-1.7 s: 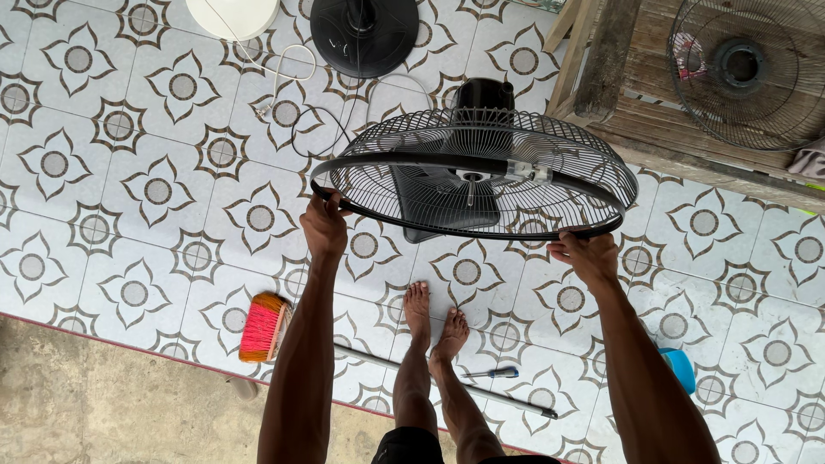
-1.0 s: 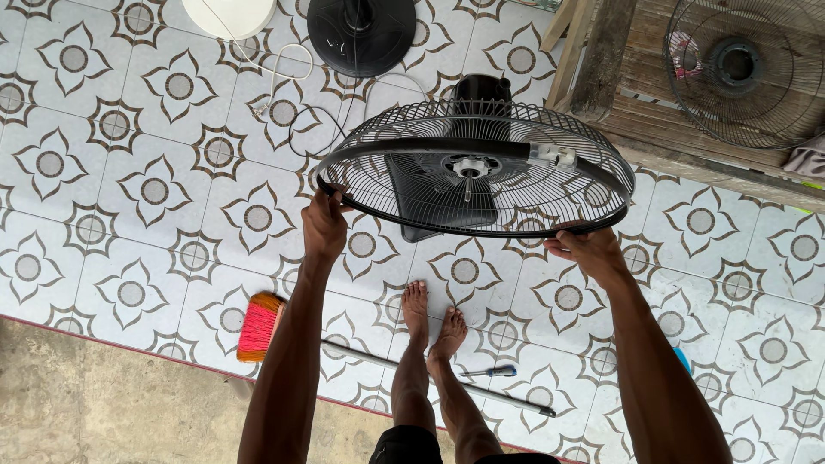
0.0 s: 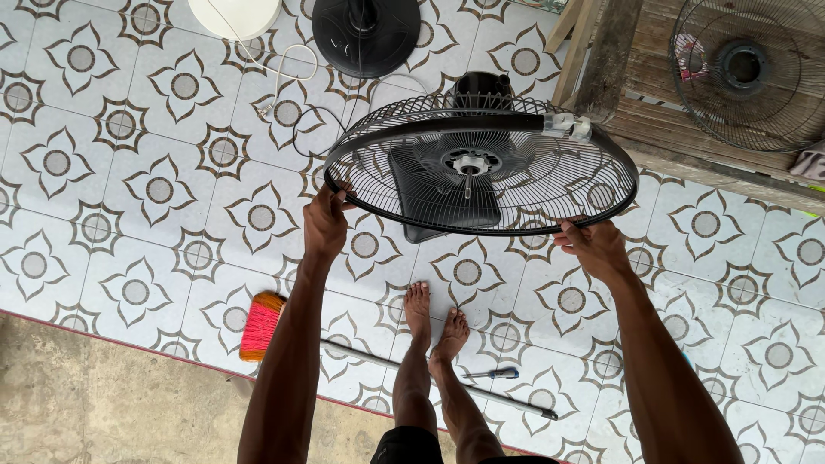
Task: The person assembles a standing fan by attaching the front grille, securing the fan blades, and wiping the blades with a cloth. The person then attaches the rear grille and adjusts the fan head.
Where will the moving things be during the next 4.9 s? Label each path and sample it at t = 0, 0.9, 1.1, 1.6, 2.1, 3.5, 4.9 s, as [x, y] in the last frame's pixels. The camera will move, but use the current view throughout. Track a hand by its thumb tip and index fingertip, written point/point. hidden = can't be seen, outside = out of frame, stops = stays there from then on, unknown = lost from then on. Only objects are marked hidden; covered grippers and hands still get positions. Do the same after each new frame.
left hand: [340, 190]/[346, 184] [344, 181]/[348, 179] [346, 182]/[341, 186] [341, 169]/[342, 173] [329, 160]/[328, 157] [362, 133]/[368, 105] [369, 141]/[373, 118]
right hand: [565, 222]/[562, 225] [566, 224]/[563, 227] [566, 224]/[562, 226] [570, 221]/[566, 228] [589, 216]/[584, 214] [601, 156]/[615, 135] [603, 166]/[610, 142]

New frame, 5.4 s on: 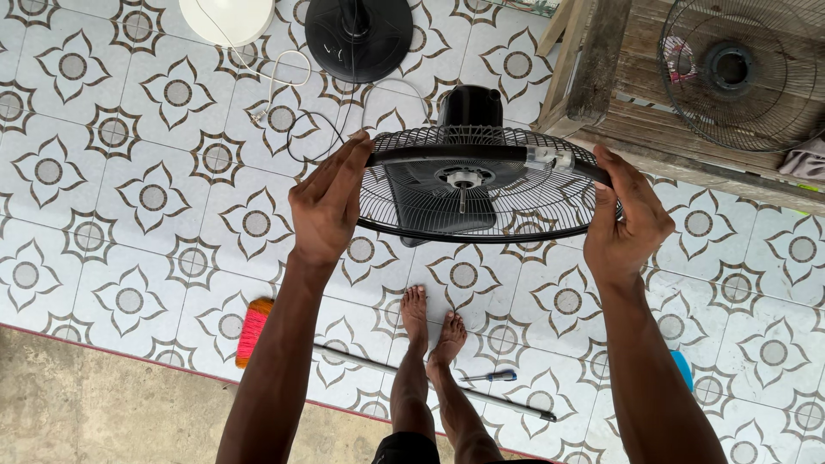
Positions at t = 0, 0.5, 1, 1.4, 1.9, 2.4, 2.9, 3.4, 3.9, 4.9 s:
black standing fan with rear grille: [463, 178] [465, 171] [457, 169] [456, 169] [454, 172] [457, 175] [454, 171] [456, 173] [445, 170] [445, 170]
left hand: [357, 160]/[366, 137] [332, 177]/[329, 152] [326, 189]/[321, 176] [357, 210]/[357, 203] [380, 232]/[379, 215] [398, 236]/[396, 220] [395, 236]/[394, 224] [388, 228]/[389, 225] [432, 263]/[424, 259] [687, 282]/[680, 275]
right hand: [603, 174]/[610, 149] [614, 188]/[627, 160] [570, 224]/[581, 207] [549, 227]/[558, 218] [521, 233]/[527, 227] [507, 237]/[508, 230] [506, 237]/[506, 233] [505, 238]/[505, 234] [514, 253]/[521, 246] [756, 295]/[744, 278]

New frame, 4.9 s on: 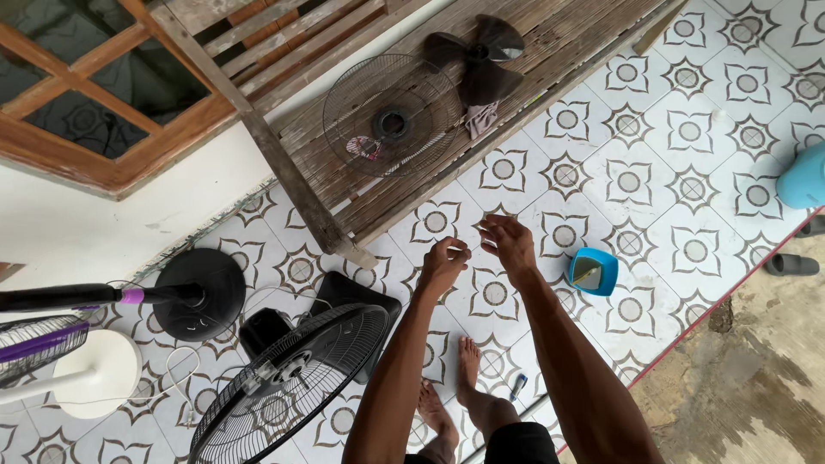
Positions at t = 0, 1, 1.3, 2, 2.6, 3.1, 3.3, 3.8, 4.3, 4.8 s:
dark translucent three-blade fan propeller: [478, 53] [478, 53] [478, 53] [476, 50] [523, 56] [503, 43] [501, 29] [449, 83] [441, 95] [523, 87]
grey-mauve cloth: [481, 120] [481, 120] [481, 120] [481, 120] [481, 120] [481, 120] [481, 120] [481, 120] [490, 99] [562, 63]
left hand: [468, 254]/[465, 251] [509, 138]/[505, 136] [493, 136]/[488, 136] [490, 108]/[489, 110] [458, 79]/[480, 71] [466, 79]/[454, 99] [449, 78]/[445, 96] [450, 97]/[445, 106] [443, 112]/[433, 121] [518, 114]/[527, 119]
right hand: [496, 225]/[488, 219] [562, 119]/[553, 122] [530, 119]/[529, 124] [502, 78]/[499, 82] [557, 91]/[548, 60] [561, 43]/[549, 42] [553, 55]/[538, 57] [494, 113]/[496, 107] [510, 118]/[510, 118] [549, 118]/[553, 96]

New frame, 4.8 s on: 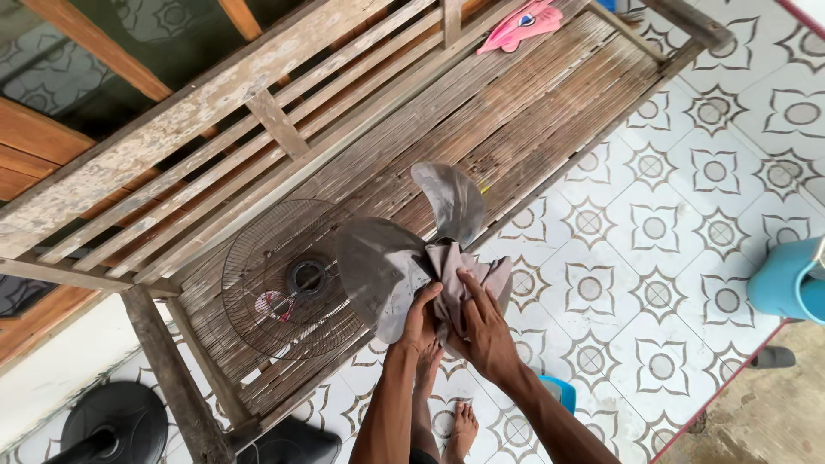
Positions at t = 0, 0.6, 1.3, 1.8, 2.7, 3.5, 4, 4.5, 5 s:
dark translucent three-blade fan propeller: [438, 251] [490, 299] [495, 426] [487, 440] outside [386, 359] [449, 439] [462, 424] [460, 408]
grey-mauve cloth: [462, 277] [566, 426] outside outside outside outside outside outside outside
left hand: [432, 285]/[449, 278] [495, 331]/[483, 301] [483, 448]/[460, 396] outside/[471, 427] outside [386, 391]/[388, 371] outside/[454, 435] [461, 460]/[464, 442] [465, 446]/[457, 402]
right hand: [455, 325]/[458, 301] [540, 420]/[555, 390] outside outside outside outside outside outside outside

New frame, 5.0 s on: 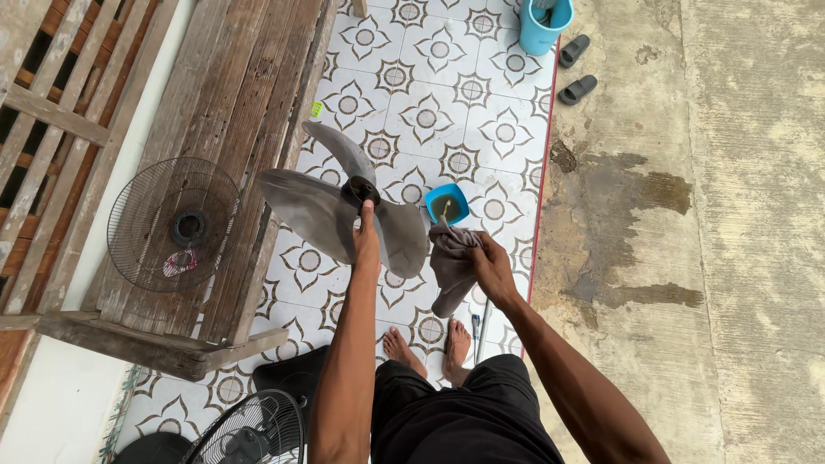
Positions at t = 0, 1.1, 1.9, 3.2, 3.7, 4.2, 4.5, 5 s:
dark translucent three-blade fan propeller: [360, 193] [448, 92] outside outside outside outside outside outside
grey-mauve cloth: [451, 262] [516, 123] outside outside outside outside outside outside
left hand: [368, 200]/[361, 197] [377, 117]/[358, 139] outside outside outside outside outside outside
right hand: [473, 246]/[461, 235] [499, 109]/[508, 117] outside outside outside outside outside outside

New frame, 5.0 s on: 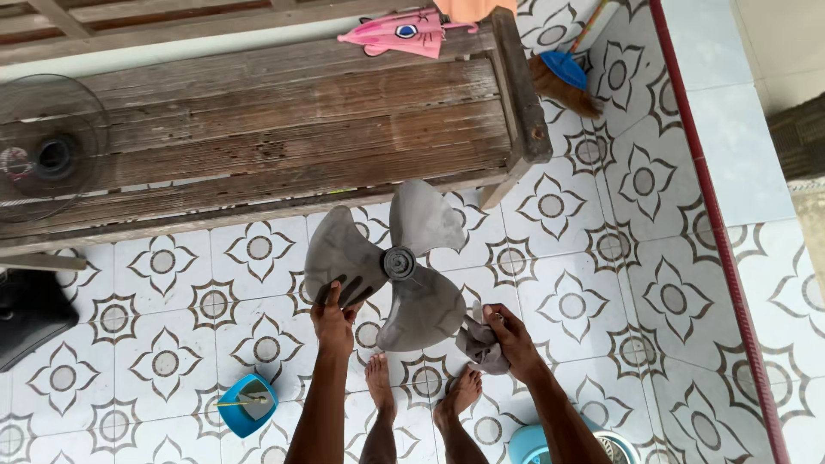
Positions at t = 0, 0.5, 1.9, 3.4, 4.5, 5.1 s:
dark translucent three-blade fan propeller: [398, 263] [207, 348] outside outside outside outside
grey-mauve cloth: [481, 343] [348, 401] outside outside outside outside
left hand: [337, 283]/[339, 284] [174, 435]/[212, 383] outside outside outside outside
right hand: [488, 309]/[479, 315] [314, 378]/[331, 366] outside outside outside outside

